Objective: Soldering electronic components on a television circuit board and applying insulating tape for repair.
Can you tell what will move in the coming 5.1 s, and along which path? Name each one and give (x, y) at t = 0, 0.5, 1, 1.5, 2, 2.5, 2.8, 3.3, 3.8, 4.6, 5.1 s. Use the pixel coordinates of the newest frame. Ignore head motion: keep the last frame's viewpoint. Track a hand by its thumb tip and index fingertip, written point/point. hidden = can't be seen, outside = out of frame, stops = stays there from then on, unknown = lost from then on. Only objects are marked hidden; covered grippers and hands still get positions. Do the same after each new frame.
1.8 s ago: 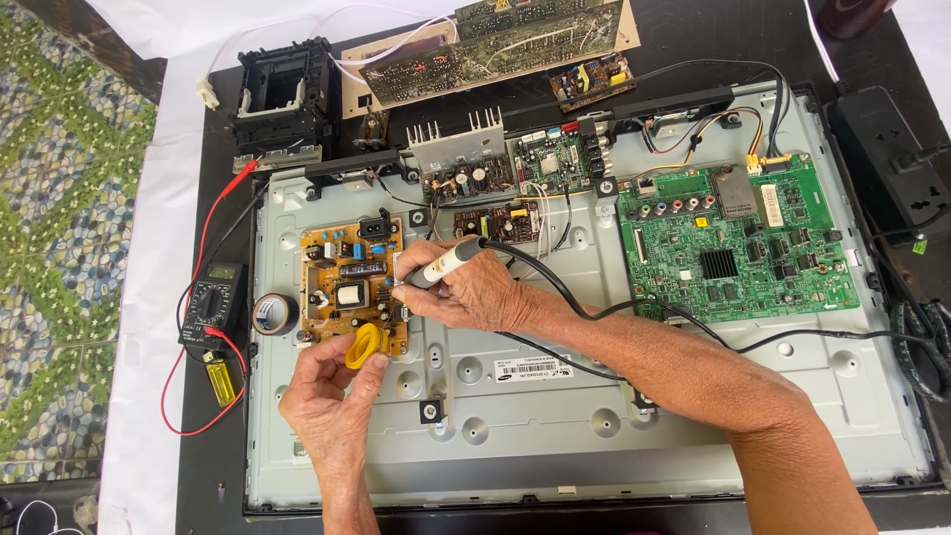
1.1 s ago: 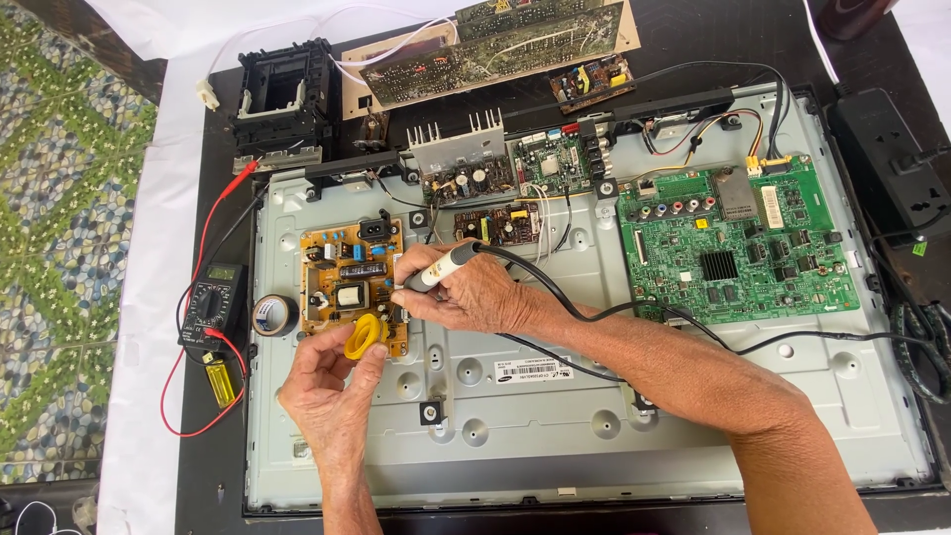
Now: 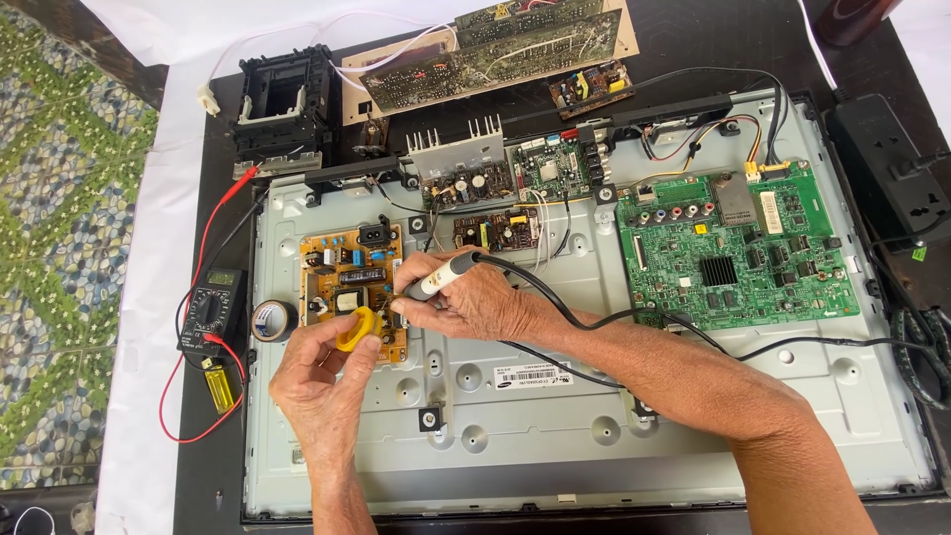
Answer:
white and grey soldering iron: (438, 279) (435, 238) (434, 274) (435, 267) (431, 264) (488, 232) (457, 217) (433, 219) (436, 223) (422, 248) (416, 259)
yellow solder wire spool: (355, 328) (327, 338) (334, 348) (341, 357) (341, 378) (321, 308) (328, 284) (325, 275) (328, 268) (335, 266) (336, 268)
left hand: (374, 338)/(353, 320) (316, 363)/(318, 327) (312, 372)/(333, 341) (340, 392)/(350, 357) (312, 404)/(354, 392) (283, 316)/(324, 319) (296, 277)/(332, 289) (302, 253)/(326, 280) (313, 239)/(330, 270) (321, 234)/(337, 270) (323, 237)/(338, 273)
right hand: (394, 307)/(403, 290) (408, 275)/(377, 262) (385, 304)/(395, 302) (387, 293)/(403, 293) (394, 296)/(399, 295) (396, 247)/(419, 238) (370, 237)/(384, 213) (387, 248)/(388, 224) (388, 250)/(392, 229) (380, 263)/(381, 238) (381, 270)/(380, 247)

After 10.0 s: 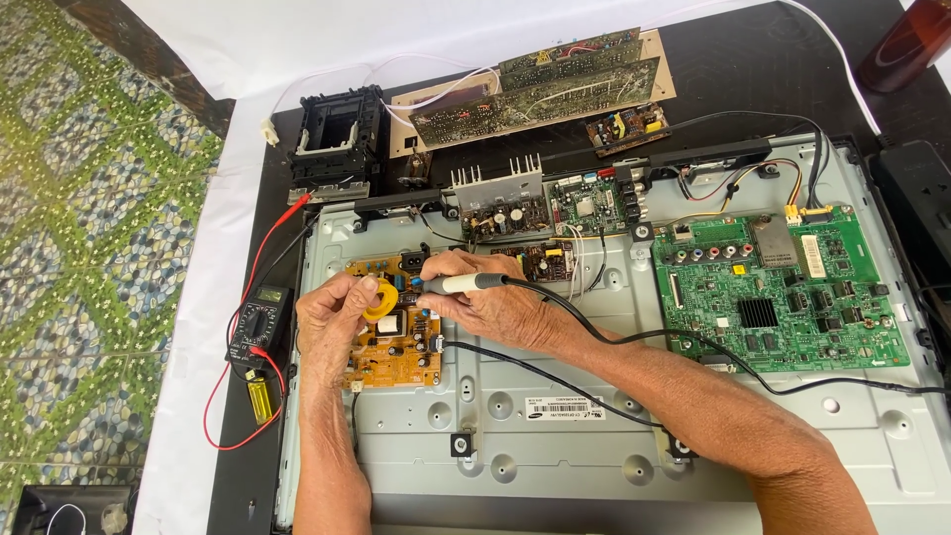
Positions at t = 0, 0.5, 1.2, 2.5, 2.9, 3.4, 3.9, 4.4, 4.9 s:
white and grey soldering iron: (458, 284) (470, 274) (456, 297) (450, 310) (458, 294) stops
yellow solder wire spool: (379, 299) (385, 310) (390, 313) (381, 314) (390, 321) (393, 321) (386, 329) (396, 323) (398, 323)
left hand: (371, 273)/(374, 302) (378, 285)/(381, 315) (392, 295)/(385, 324) (388, 297)/(375, 324) (389, 302)/(386, 332) (388, 307)/(387, 328) (386, 305)/(386, 336) (400, 309)/(390, 334) (402, 310)/(391, 331)
right hand: (421, 294)/(422, 270) (424, 288)/(437, 270) (418, 307)/(424, 289) (414, 327)/(415, 301) (417, 310)/(431, 290) (416, 306)/(431, 296) (420, 306)/(431, 299) (419, 304)/(433, 300) (416, 309)/(427, 291)

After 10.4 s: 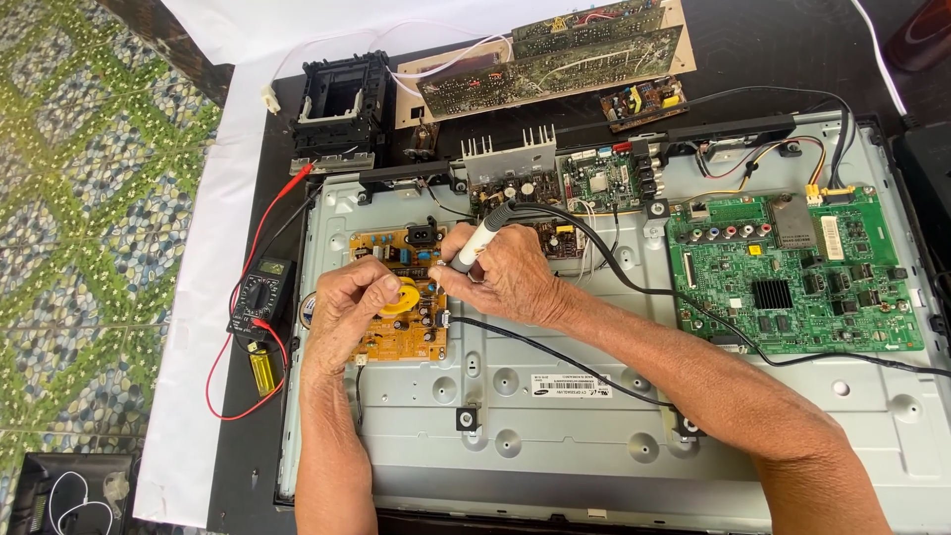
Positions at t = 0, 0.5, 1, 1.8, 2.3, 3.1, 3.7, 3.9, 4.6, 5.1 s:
yellow solder wire spool: (401, 297) (404, 297) (406, 296) (411, 301) (410, 306) (408, 311) (395, 315) stops
left hand: (398, 273)/(397, 305) (394, 269)/(400, 302) (403, 282)/(400, 288) (413, 288)/(404, 311) (413, 291)/(403, 314) (400, 301)/(402, 315) (382, 312)/(395, 318) (376, 312)/(392, 314) (376, 317)/(387, 308) (379, 323)/(386, 304)

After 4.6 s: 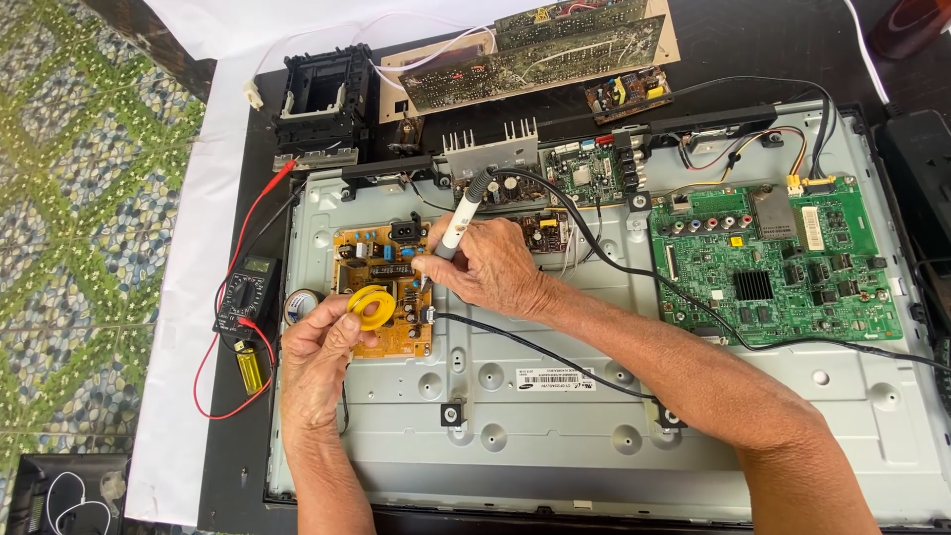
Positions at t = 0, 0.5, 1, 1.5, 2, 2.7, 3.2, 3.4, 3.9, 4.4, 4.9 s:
left hand: (357, 314)/(369, 305) (359, 320)/(367, 301) (352, 326)/(362, 306) (349, 326)/(356, 311) (339, 331)/(352, 316) (346, 330)/(355, 316) (346, 330)/(355, 317) (347, 331)/(356, 317) (348, 330)/(357, 315) (345, 332)/(356, 319) (341, 335)/(354, 325)
right hand: (415, 257)/(434, 247) (417, 257)/(433, 248) (415, 257)/(431, 245) (417, 261)/(436, 251) (419, 259)/(434, 254) (418, 268)/(432, 264) (419, 266)/(434, 262) (415, 271)/(430, 267) (421, 264)/(436, 259) stops

